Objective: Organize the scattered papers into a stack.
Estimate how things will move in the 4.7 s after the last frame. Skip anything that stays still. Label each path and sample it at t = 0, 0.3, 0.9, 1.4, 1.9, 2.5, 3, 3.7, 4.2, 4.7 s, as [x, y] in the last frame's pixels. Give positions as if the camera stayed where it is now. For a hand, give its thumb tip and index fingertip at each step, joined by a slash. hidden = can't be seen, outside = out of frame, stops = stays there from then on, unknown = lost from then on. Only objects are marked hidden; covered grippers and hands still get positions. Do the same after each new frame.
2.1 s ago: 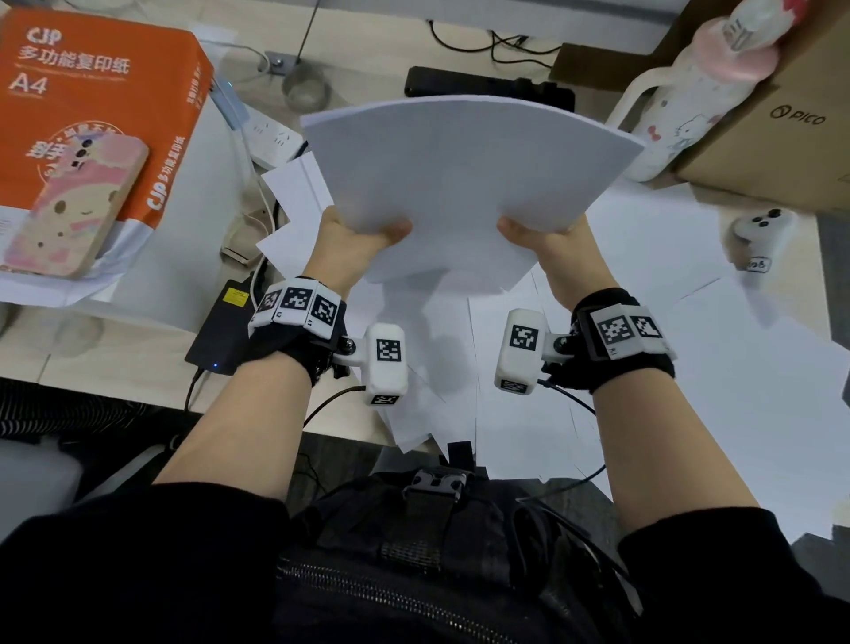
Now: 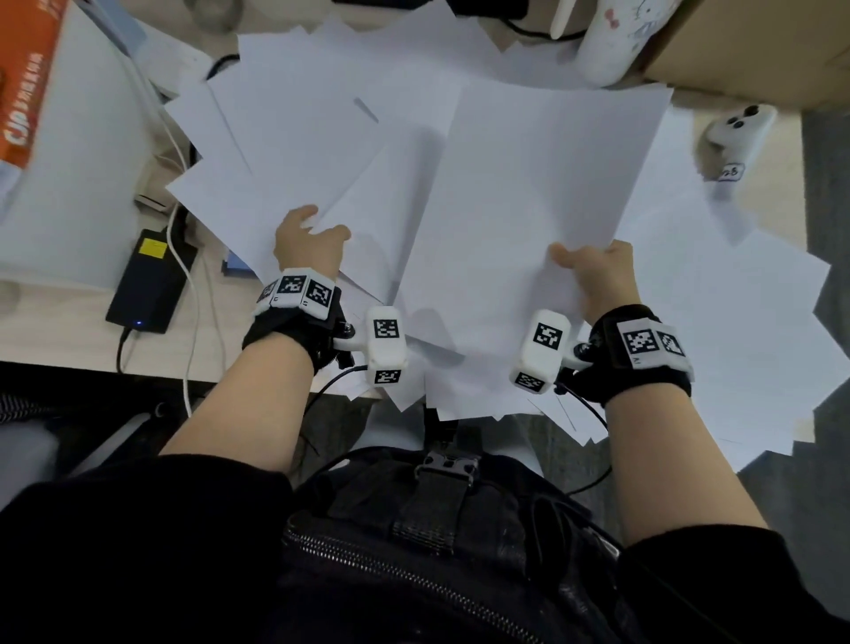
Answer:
first stack of white paper: [518, 226] [510, 225] [507, 204] [511, 187] [541, 184] [550, 187] [521, 188] [390, 213] [375, 213] [369, 213]
left hand: [347, 228]/[321, 209] [353, 212]/[347, 204] [347, 182]/[340, 154] [366, 154]/[357, 137] [417, 137]/[392, 134] [416, 130]/[415, 135] [346, 129]/[340, 140] [275, 202]/[255, 209] [283, 208]/[265, 211] [268, 189]/[284, 193]
right hand: [550, 251]/[562, 247] [538, 246]/[552, 244] [526, 225]/[539, 224] [527, 215]/[537, 221] [553, 212]/[563, 208] [560, 213]/[575, 212] [537, 211]/[557, 213] [419, 226]/[443, 227] [408, 224]/[417, 218] [411, 229]/[425, 183]

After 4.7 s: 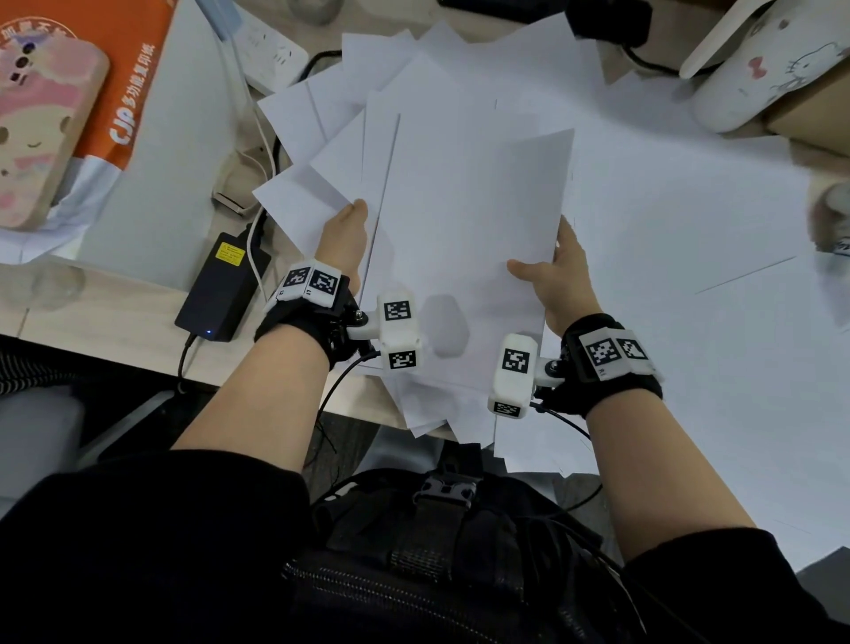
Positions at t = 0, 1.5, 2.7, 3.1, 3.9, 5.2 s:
first stack of white paper: [462, 246] [465, 206] [503, 127] [504, 139] [507, 145] [490, 125]
left hand: [358, 207]/[373, 213] [402, 198]/[392, 173] [442, 159]/[416, 117] [442, 166]/[418, 126] [448, 160]/[431, 113] [428, 186]/[404, 154]
right hand: [508, 271]/[527, 222] [523, 218]/[526, 200] [549, 189]/[553, 162] [543, 204]/[556, 164] [553, 190]/[569, 142] [529, 210]/[542, 176]

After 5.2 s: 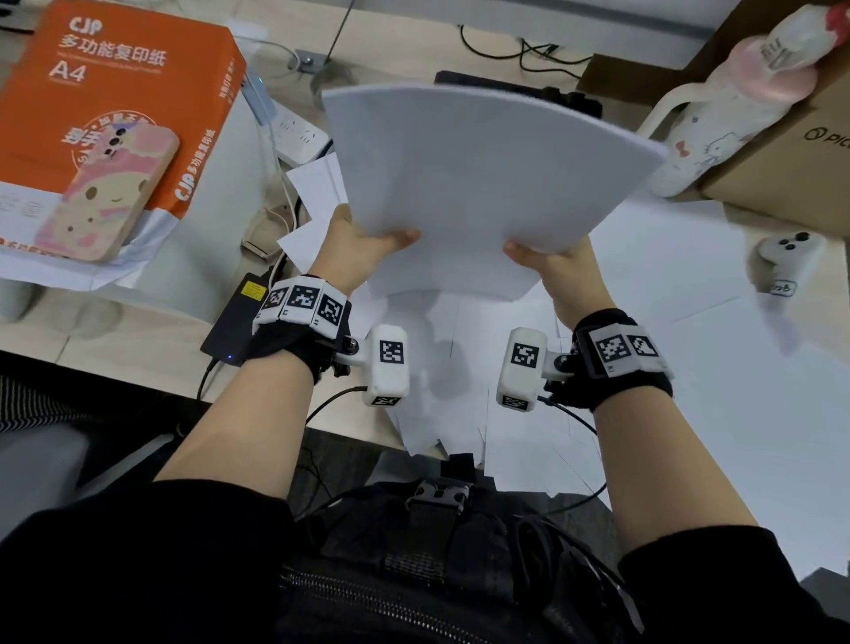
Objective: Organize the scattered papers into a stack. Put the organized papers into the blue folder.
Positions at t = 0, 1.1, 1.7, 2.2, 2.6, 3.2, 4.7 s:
first stack of white paper: [471, 189] [432, 276] [426, 262] stops
second stack of white paper: hidden hidden hidden [723, 428] [723, 428] [731, 442] [809, 413]
left hand: [423, 232]/[404, 209] [369, 264]/[356, 242] [529, 306]/[525, 284] [642, 381]/[616, 336] [662, 383]/[633, 325] [672, 371]/[665, 322] [643, 344]/[649, 327]
right hand: [503, 252]/[511, 225] [501, 299]/[505, 283] [630, 341]/[633, 326] [757, 467]/[807, 482] [791, 491]/[849, 519] [801, 498]/[824, 515] [835, 447]/outside

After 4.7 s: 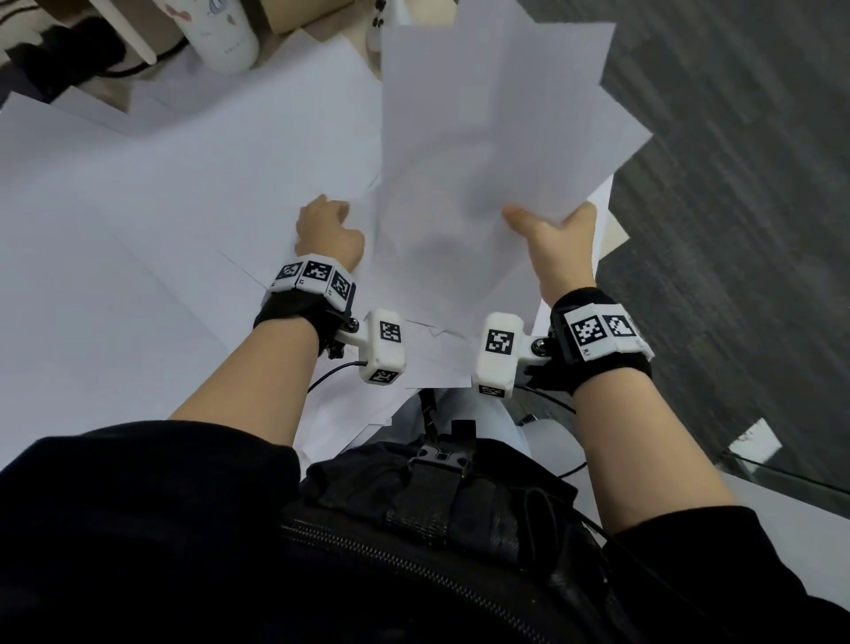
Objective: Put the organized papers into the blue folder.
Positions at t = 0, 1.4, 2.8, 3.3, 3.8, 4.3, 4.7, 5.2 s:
second stack of white paper: [485, 179] outside [380, 211] [368, 216] [357, 207] [420, 245] [435, 259] [432, 238]
left hand: [347, 233]/[345, 209] [273, 214]/[287, 190] [271, 156]/[215, 128] [269, 156]/[218, 128] [250, 154]/[227, 135] [249, 180]/[241, 152] [237, 203]/[246, 189] [270, 231]/[220, 246]
right hand: [498, 204]/[532, 199] outside/[428, 49] [415, 199]/[421, 195] [398, 192]/[400, 180] [383, 195]/[384, 183] [460, 244]/[458, 236] [489, 261]/[482, 260] [495, 249]/[485, 245]

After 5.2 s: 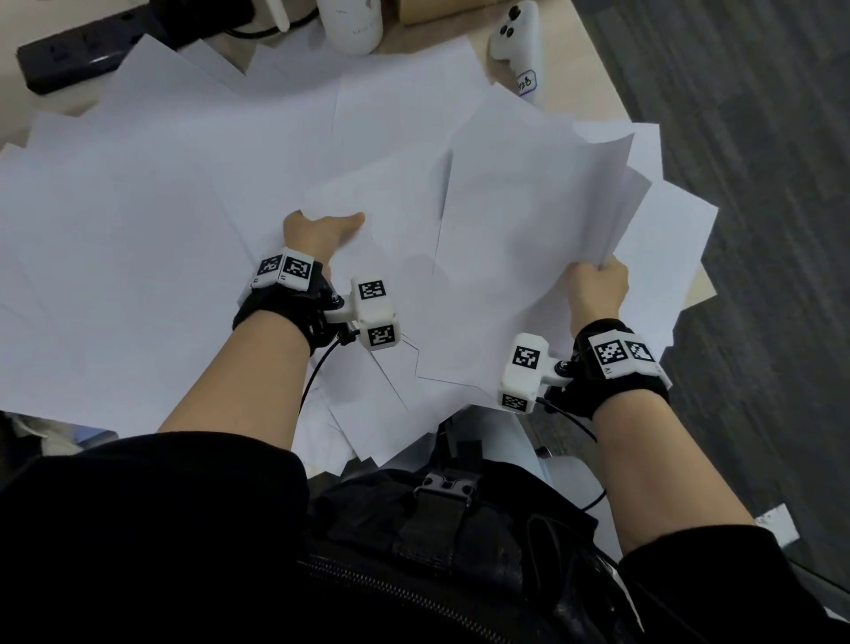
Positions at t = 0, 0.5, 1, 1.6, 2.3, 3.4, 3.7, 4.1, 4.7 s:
second stack of white paper: [511, 252] [523, 257] [493, 249] [500, 242] [482, 254] [455, 255] [438, 222] [418, 132] [407, 7]
left hand: [361, 214]/[306, 219] [336, 188]/[302, 196] [331, 176]/[316, 175] [352, 231]/[339, 212] [345, 283]/[345, 275] [386, 258]/[364, 246] [369, 240]/[350, 208] [348, 186]/[321, 133] [297, 119]/[248, 26]
right hand: [580, 277]/[572, 271] [589, 267]/[578, 258] [558, 261]/[555, 251] [568, 255]/[557, 237] [556, 246]/[554, 245] [504, 239]/[506, 223] [485, 236]/[488, 215] [476, 194]/[477, 163] [476, 155]/[492, 127]

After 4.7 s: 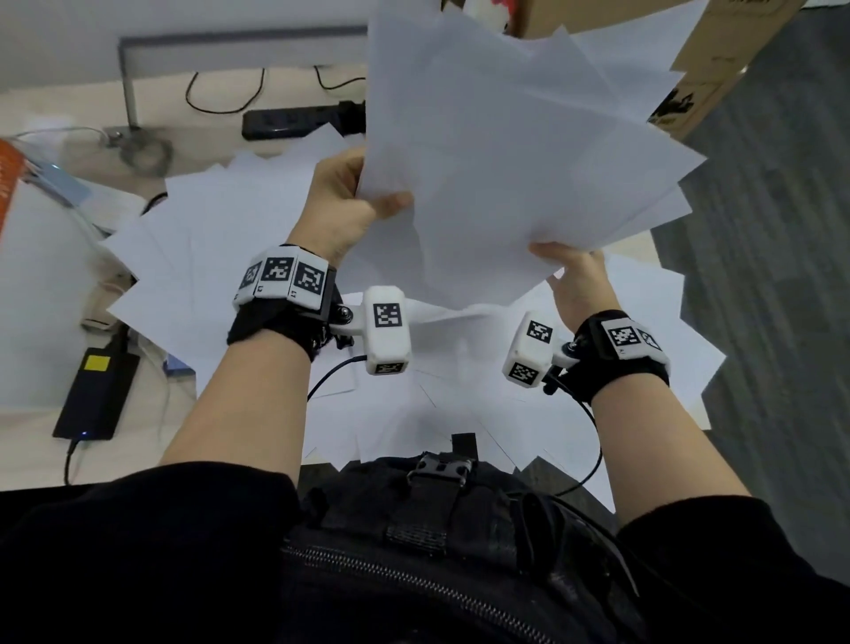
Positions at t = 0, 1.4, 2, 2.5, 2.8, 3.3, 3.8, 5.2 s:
second stack of white paper: [498, 159] [457, 197] [475, 211] [482, 202] [482, 218] [488, 201] [491, 214] [418, 243]
left hand: [413, 201]/[405, 149] [404, 216]/[392, 202] [426, 214]/[410, 188] [405, 192]/[403, 177] [441, 222]/[430, 202] [443, 214]/[435, 183] [442, 216]/[433, 193] [357, 264]/[348, 251]
right hand: [520, 253]/[536, 238] [509, 247]/[526, 215] [507, 235]/[528, 195] [534, 214]/[543, 200] [513, 242]/[529, 205] [527, 234]/[544, 197] [527, 237]/[538, 210] [463, 249]/[459, 238]

